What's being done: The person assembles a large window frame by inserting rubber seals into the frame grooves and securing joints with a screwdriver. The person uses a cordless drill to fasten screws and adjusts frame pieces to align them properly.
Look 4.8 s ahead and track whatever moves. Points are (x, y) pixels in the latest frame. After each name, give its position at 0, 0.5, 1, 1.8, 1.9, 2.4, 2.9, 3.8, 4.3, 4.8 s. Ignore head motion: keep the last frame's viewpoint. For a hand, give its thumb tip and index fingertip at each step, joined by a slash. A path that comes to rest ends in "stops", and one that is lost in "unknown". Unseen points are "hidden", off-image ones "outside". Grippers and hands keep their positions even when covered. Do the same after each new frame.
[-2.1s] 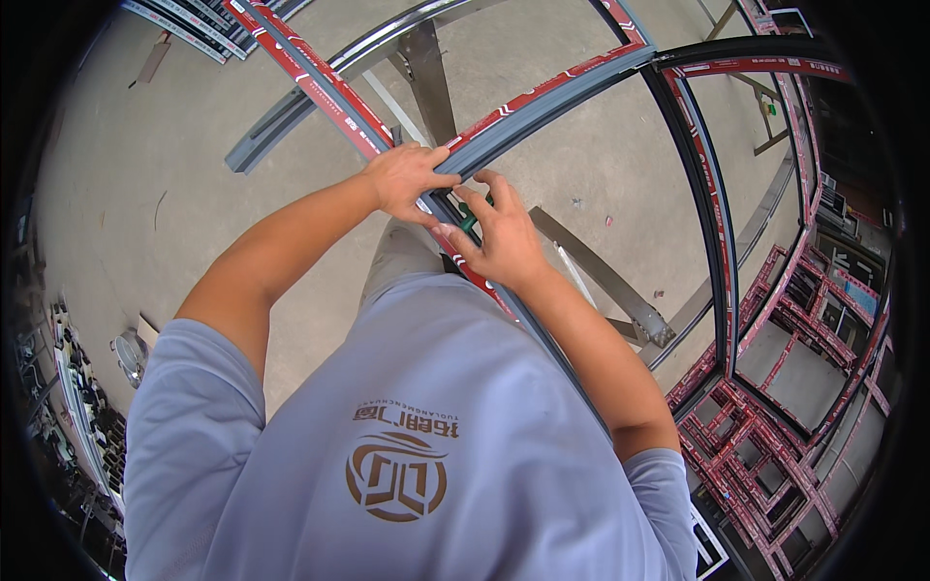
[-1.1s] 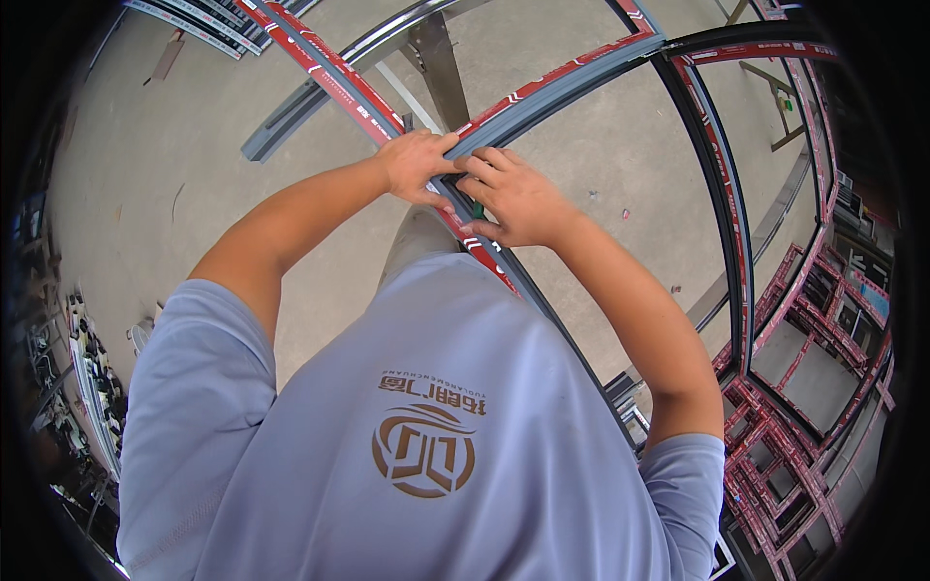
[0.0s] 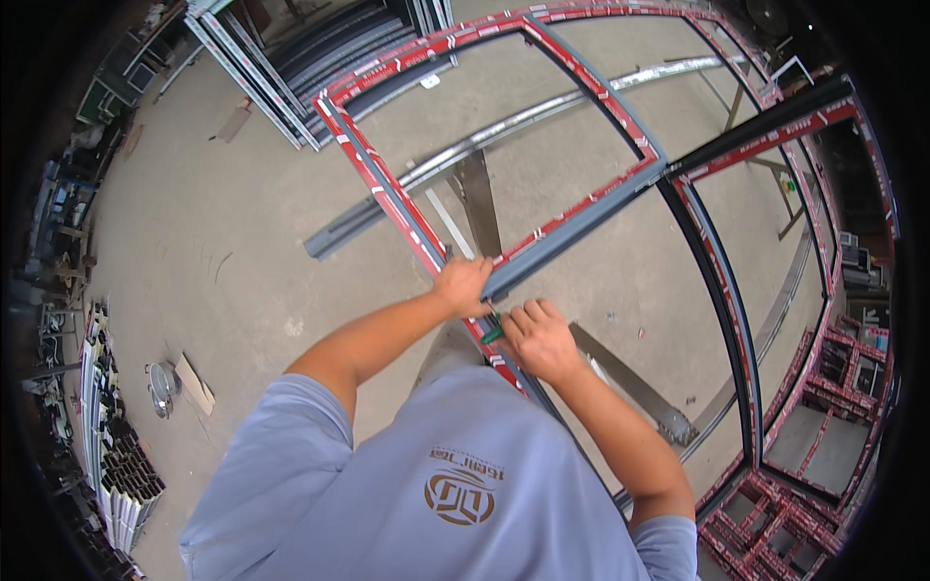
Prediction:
green T-handle tool: (493, 333) (495, 329) (507, 337) (512, 336) (519, 344) (514, 342) hidden hidden hidden (556, 344)
left hand: (486, 304)/(486, 266) (491, 306)/(488, 268) (485, 307)/(482, 269) (482, 306)/(479, 262) (482, 304)/(479, 262) (484, 301)/(480, 263) (484, 302)/(478, 264) (485, 300)/(478, 264) (484, 296)/(481, 261) (467, 322)/(465, 317)
right hand: (504, 345)/(506, 317) (522, 332)/(510, 300) (513, 315)/(518, 292) (510, 310)/(507, 292) (507, 322)/(499, 300) (497, 303)/(499, 293) (490, 338)/(488, 320) (490, 331)/(490, 313) (487, 295)/(488, 306) (528, 293)/(511, 306)

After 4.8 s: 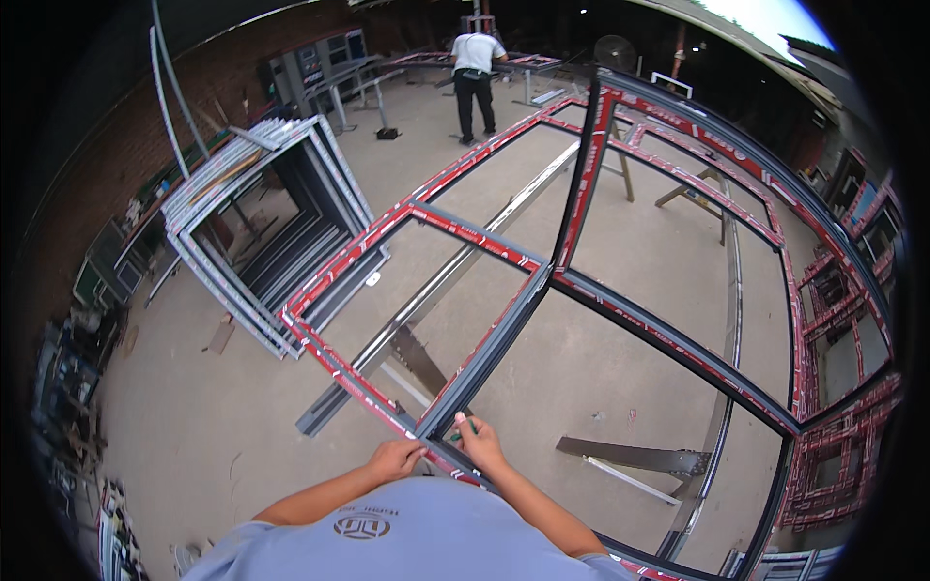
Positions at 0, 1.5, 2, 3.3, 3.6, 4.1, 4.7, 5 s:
green T-handle tool: (456, 428) (281, 303) (287, 305) (287, 305) (287, 305) hidden hidden hidden
hinged window sash with red tape: (719, 240) (719, 240) (719, 240) (722, 255) (726, 266) (708, 274) (707, 274) (707, 285)
small black corner piece: hidden hidden hidden (387, 308) (494, 158) (562, 108) (569, 98) (567, 95)
left hand: (424, 451)/(423, 449) (306, 336)/(303, 346) (310, 382)/(314, 393) (390, 289)/(398, 283) (494, 144)/(497, 147) (561, 96)/(555, 97) stops
right hand: (461, 415)/(456, 430) (461, 439)/(469, 440) (510, 392)/(521, 387) (721, 116)/(725, 144) (728, 144)/(732, 168) (726, 154)/(730, 174) stops

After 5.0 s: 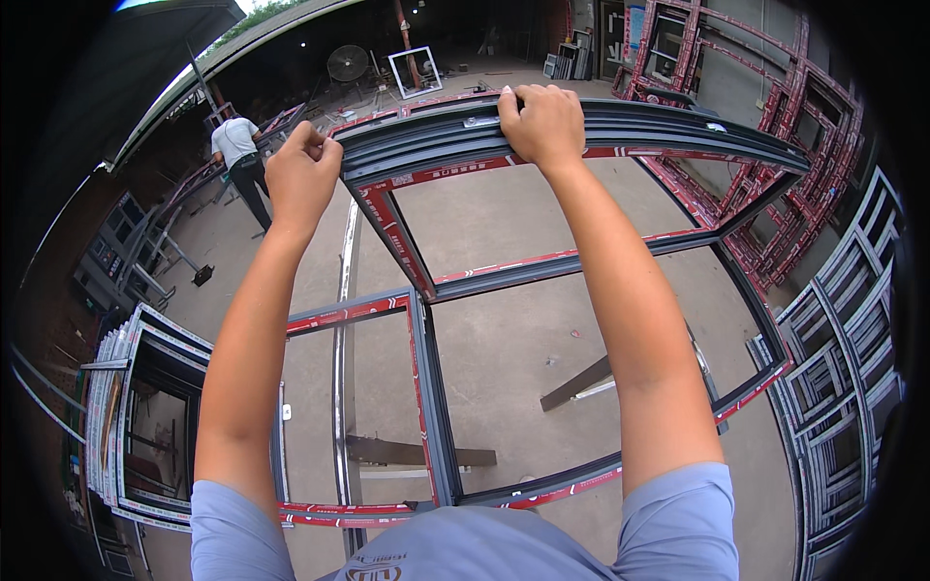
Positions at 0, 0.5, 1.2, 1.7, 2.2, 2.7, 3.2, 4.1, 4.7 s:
hinged window sash with red tape: (559, 203) (532, 190) (509, 182) (494, 175) (496, 172) (488, 146) (601, 215) (642, 339) (666, 336)
small black corner piece: hidden hidden hidden hidden hidden hidden hidden (648, 536) (668, 516)
left hand: (331, 140)/(322, 148) (341, 132)/(335, 146) (344, 129)/(388, 140) (358, 142)/(388, 147) (357, 153)/(388, 152) (364, 180)/(404, 172) (314, 265)/(415, 229) (492, 464)/(456, 452) (584, 408)/(561, 421)
right hand: (508, 92)/(519, 105) (513, 92)/(524, 105) (519, 95)/(528, 101) (521, 96)/(533, 103) (524, 102)/(535, 111) (532, 117)/(543, 128) (553, 198)/(564, 206) (648, 532)/(655, 526) (665, 521)/(668, 514)

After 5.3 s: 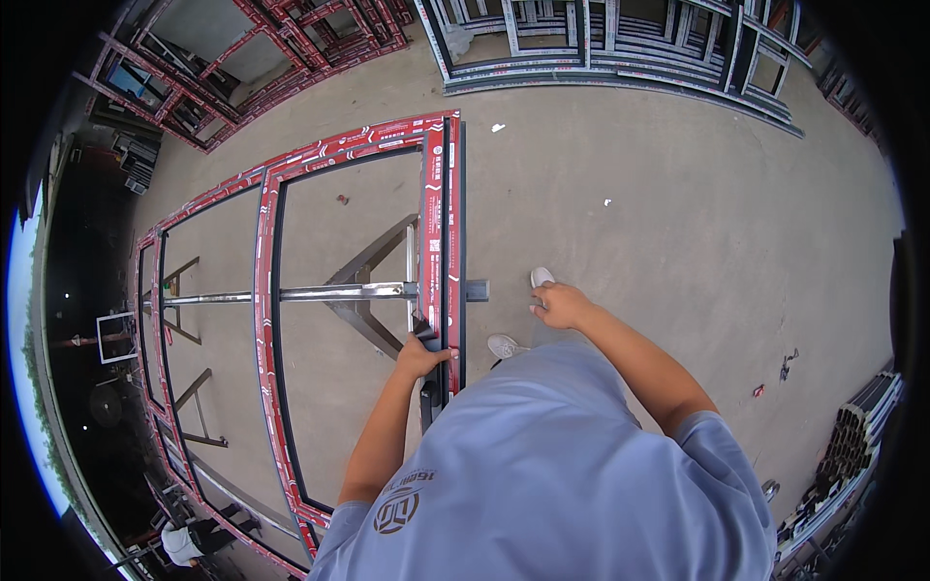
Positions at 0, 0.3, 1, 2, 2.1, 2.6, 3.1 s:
hinged window sash with red tape: (349, 320) (336, 303) (326, 276) (323, 275) (324, 276) (329, 269) (325, 266)
small black corner piece: (536, 301) (460, 217) (431, 185) hidden hidden hidden hidden
left hand: (456, 354)/(414, 337) (450, 362)/(412, 346) (439, 387)/(404, 375) (437, 388)/(402, 380) (436, 386)/(401, 380) (435, 376)/(401, 371) (432, 379)/(393, 375)
right hand: (534, 310)/(535, 297) (461, 225)/(458, 209) (434, 195)/(433, 183) (437, 195)/(433, 178) (444, 190)/(441, 167) (511, 205)/(517, 184) (538, 230)/(547, 214)

